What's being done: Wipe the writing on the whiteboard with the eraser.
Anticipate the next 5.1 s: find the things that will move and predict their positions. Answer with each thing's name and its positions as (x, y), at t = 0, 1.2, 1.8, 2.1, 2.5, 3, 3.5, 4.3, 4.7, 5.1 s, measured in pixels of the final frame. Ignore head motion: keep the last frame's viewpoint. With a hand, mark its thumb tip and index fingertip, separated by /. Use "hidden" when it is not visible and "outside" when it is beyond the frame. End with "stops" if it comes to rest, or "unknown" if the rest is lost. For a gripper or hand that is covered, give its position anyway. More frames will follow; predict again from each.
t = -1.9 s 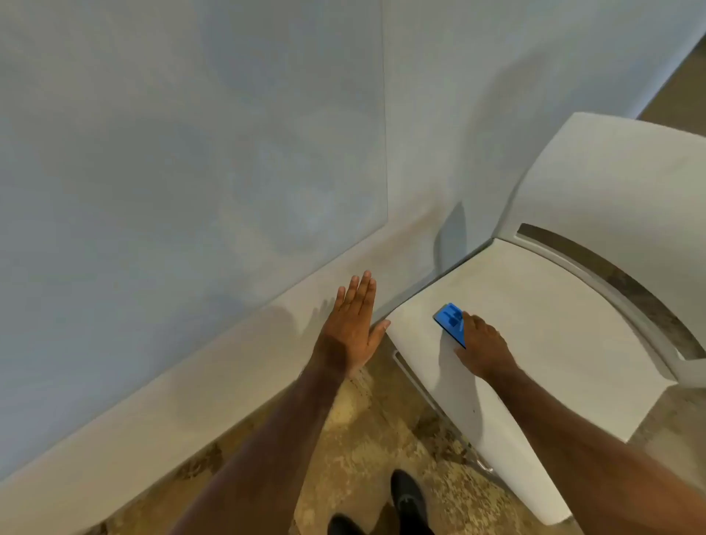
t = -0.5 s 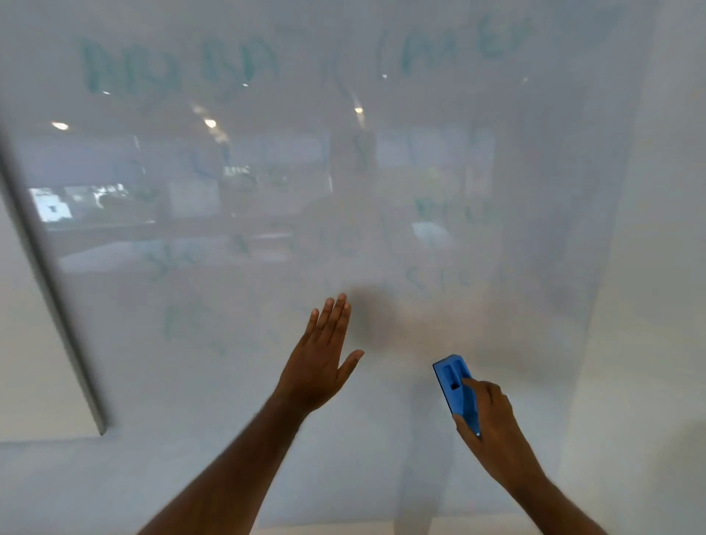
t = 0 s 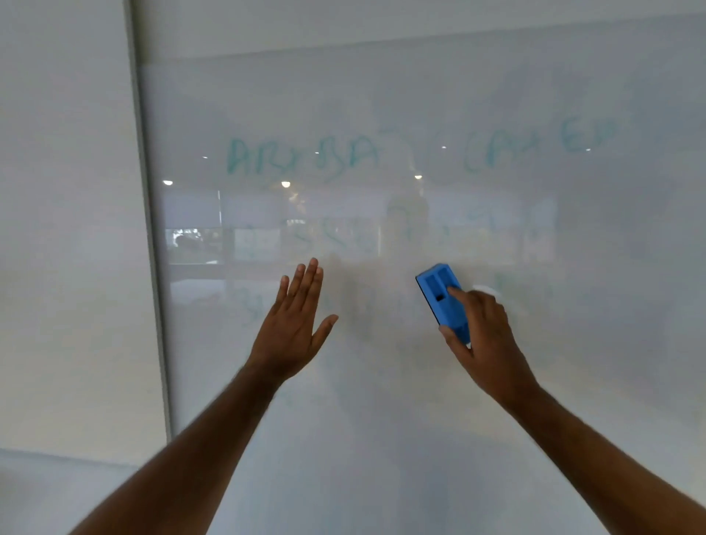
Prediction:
blue whiteboard eraser: (446, 302) (249, 139) (263, 154) (224, 152) (249, 155) (229, 191) (232, 149) (233, 161) (283, 184) (265, 145)
left hand: (330, 311)/(313, 268) (213, 186)/(192, 157) (208, 190)/(191, 159) (201, 192)/(190, 161) (198, 195)/(182, 164) (194, 195)/(180, 166) (194, 195)/(180, 165) (194, 195)/(180, 165) (197, 196)/(182, 166) (213, 173)/(195, 142)
right hand: (442, 325)/(452, 288) (260, 158)/(261, 124) (278, 168)/(274, 136) (241, 169)/(235, 136) (267, 169)/(261, 137) (252, 203)/(241, 176) (246, 164)/(241, 130) (248, 177)/(242, 147) (302, 198)/(292, 170) (281, 163)/(277, 129)

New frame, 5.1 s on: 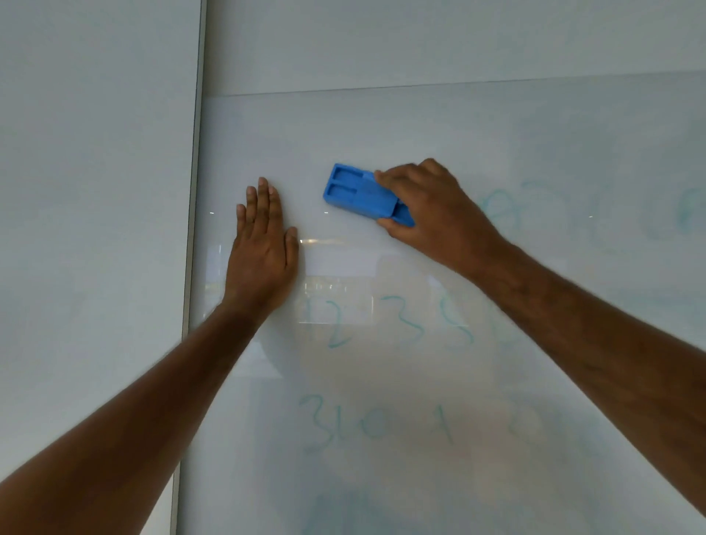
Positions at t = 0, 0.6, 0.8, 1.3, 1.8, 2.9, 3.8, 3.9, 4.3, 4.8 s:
blue whiteboard eraser: (367, 195) (449, 203) (436, 183) (499, 197) (493, 229) (582, 166) (592, 237) (604, 254) (620, 197) (645, 232)
left hand: (285, 230)/(264, 190) (336, 223)/(319, 182) (358, 215)/(343, 174) (370, 215)/(359, 173) (404, 213)/(395, 168) (481, 214)/(456, 163) (510, 215)/(474, 164) (510, 216)/(475, 164) (511, 217)/(477, 166) (514, 225)/(483, 175)
right hand: (388, 220)/(386, 176) (471, 224)/(470, 181) (456, 208)/(458, 161) (514, 215)/(520, 172) (511, 254)/(514, 209) (596, 195)/(611, 150) (616, 263)/(617, 221) (630, 276)/(631, 236) (629, 227)/(636, 184) (665, 256)/(672, 214)

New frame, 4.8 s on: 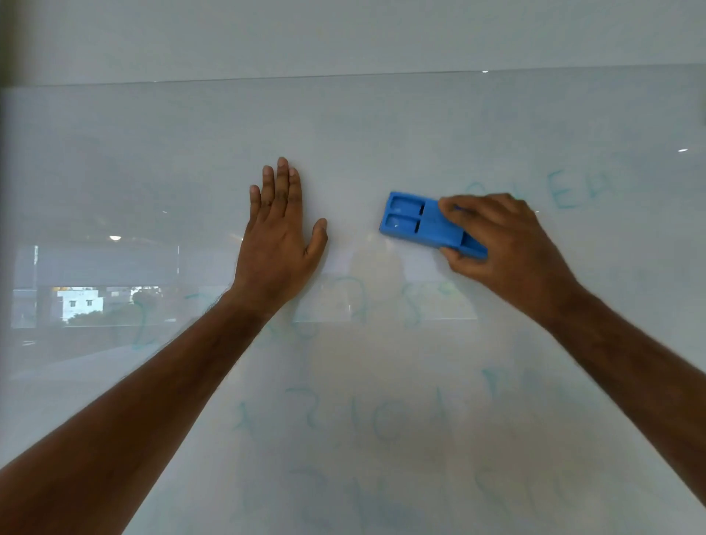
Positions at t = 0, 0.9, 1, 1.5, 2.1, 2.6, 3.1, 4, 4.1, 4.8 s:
blue whiteboard eraser: (431, 224) (467, 173) (458, 172) (521, 190) (514, 231) (510, 212) (583, 172) (586, 152) (574, 170) (607, 165)
left hand: (315, 219)/(285, 170) (366, 193)/(353, 142) (376, 190)/(364, 139) (397, 205)/(372, 154) (403, 208)/(376, 156) (409, 209)/(382, 158) (454, 213)/(424, 159) stops
right hand: (450, 247)/(449, 206) (475, 198)/(486, 155) (466, 198)/(476, 156) (530, 209)/(543, 167) (533, 248)/(542, 208) (523, 238)/(534, 196) (591, 194)/(609, 154) (594, 179)/(615, 140) (586, 202)/(603, 162) (612, 195)/(635, 155)

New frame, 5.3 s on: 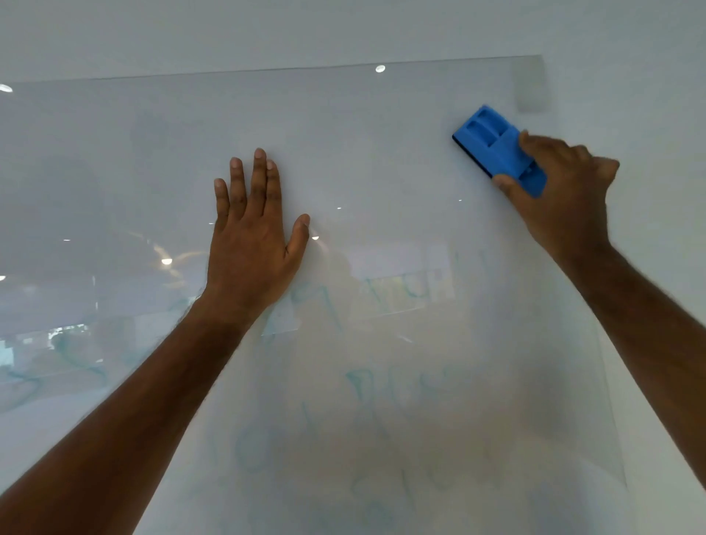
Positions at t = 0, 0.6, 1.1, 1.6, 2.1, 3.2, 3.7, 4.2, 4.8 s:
blue whiteboard eraser: (501, 150) (453, 234) (449, 235) (482, 223) (442, 305) (495, 224) (396, 286) (352, 241) (353, 256)
left hand: (299, 215)/(262, 162) (296, 218)/(263, 164) (297, 220)/(264, 165) (273, 230)/(243, 175) (264, 237)/(241, 180) (260, 247)/(240, 192) (227, 268)/(198, 211) (217, 276)/(191, 218) (179, 280)/(146, 223)
right hand: (498, 175)/(522, 139) (466, 262)/(480, 222) (457, 264)/(472, 224) (478, 251)/(501, 217) (450, 331)/(465, 291) (483, 248)/(519, 222) (403, 318)/(418, 276) (356, 279)/(376, 245) (356, 290)/(370, 252)

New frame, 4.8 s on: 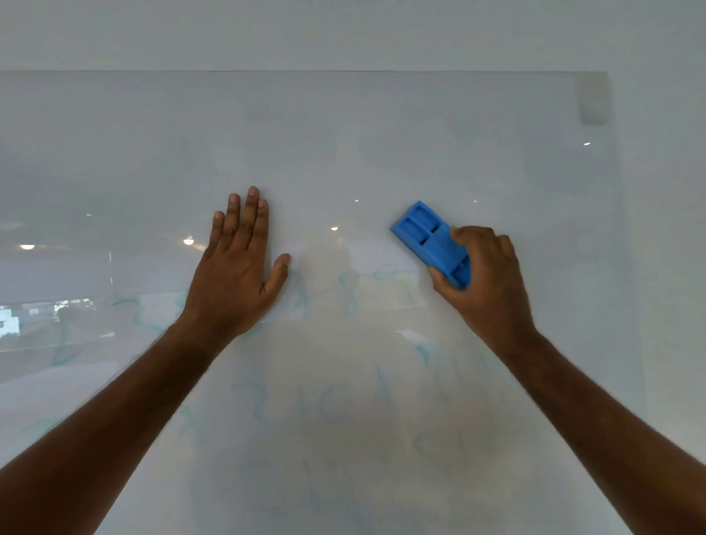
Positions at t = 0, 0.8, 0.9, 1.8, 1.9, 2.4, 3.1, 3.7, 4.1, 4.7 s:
blue whiteboard eraser: (432, 243) (369, 249) (339, 275) (300, 316) (322, 321) (255, 288) (225, 288) (218, 284) (219, 347) (133, 348)
left hand: (281, 254)/(254, 201) (241, 264)/(215, 209) (237, 264)/(214, 210) (181, 264)/(163, 207) (166, 262)/(146, 205) (151, 263)/(134, 207) (117, 272)/(95, 214) (76, 291)/(51, 232) (42, 286)/(7, 231) (24, 293)/outside
right hand: (431, 273)/(450, 240) (376, 279)/(384, 245) (354, 299)/(359, 264) (323, 334)/(317, 303) (341, 335)/(335, 306) (271, 317)/(271, 278) (239, 314)/(241, 273) (230, 311)/(230, 272) (238, 364)/(225, 332) (160, 369)/(144, 332)

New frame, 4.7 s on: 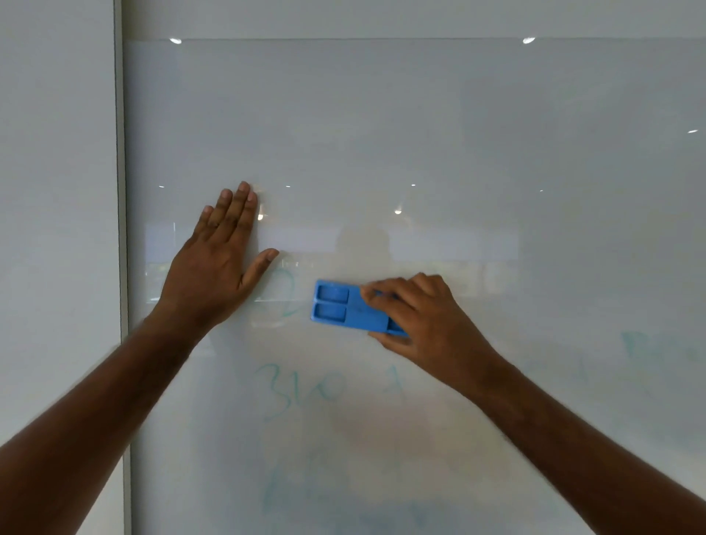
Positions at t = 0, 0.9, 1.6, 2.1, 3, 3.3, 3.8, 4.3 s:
blue whiteboard eraser: (357, 308) (335, 335) (288, 325) (273, 268) (277, 337) (314, 369) (270, 400) (269, 360)
left hand: (266, 249)/(243, 195) (237, 258)/(218, 208) (208, 274)/(191, 228) (205, 278)/(189, 232) (209, 302)/(184, 258) (210, 322)/(183, 278) (211, 345)/(192, 302) (210, 348)/(191, 305)
right hand: (378, 330)/(371, 294) (360, 348)/(350, 315) (315, 341)/(302, 309) (292, 295)/(290, 256) (301, 356)/(291, 319) (338, 371)/(325, 340) (302, 402)/(280, 378) (295, 375)/(278, 343)

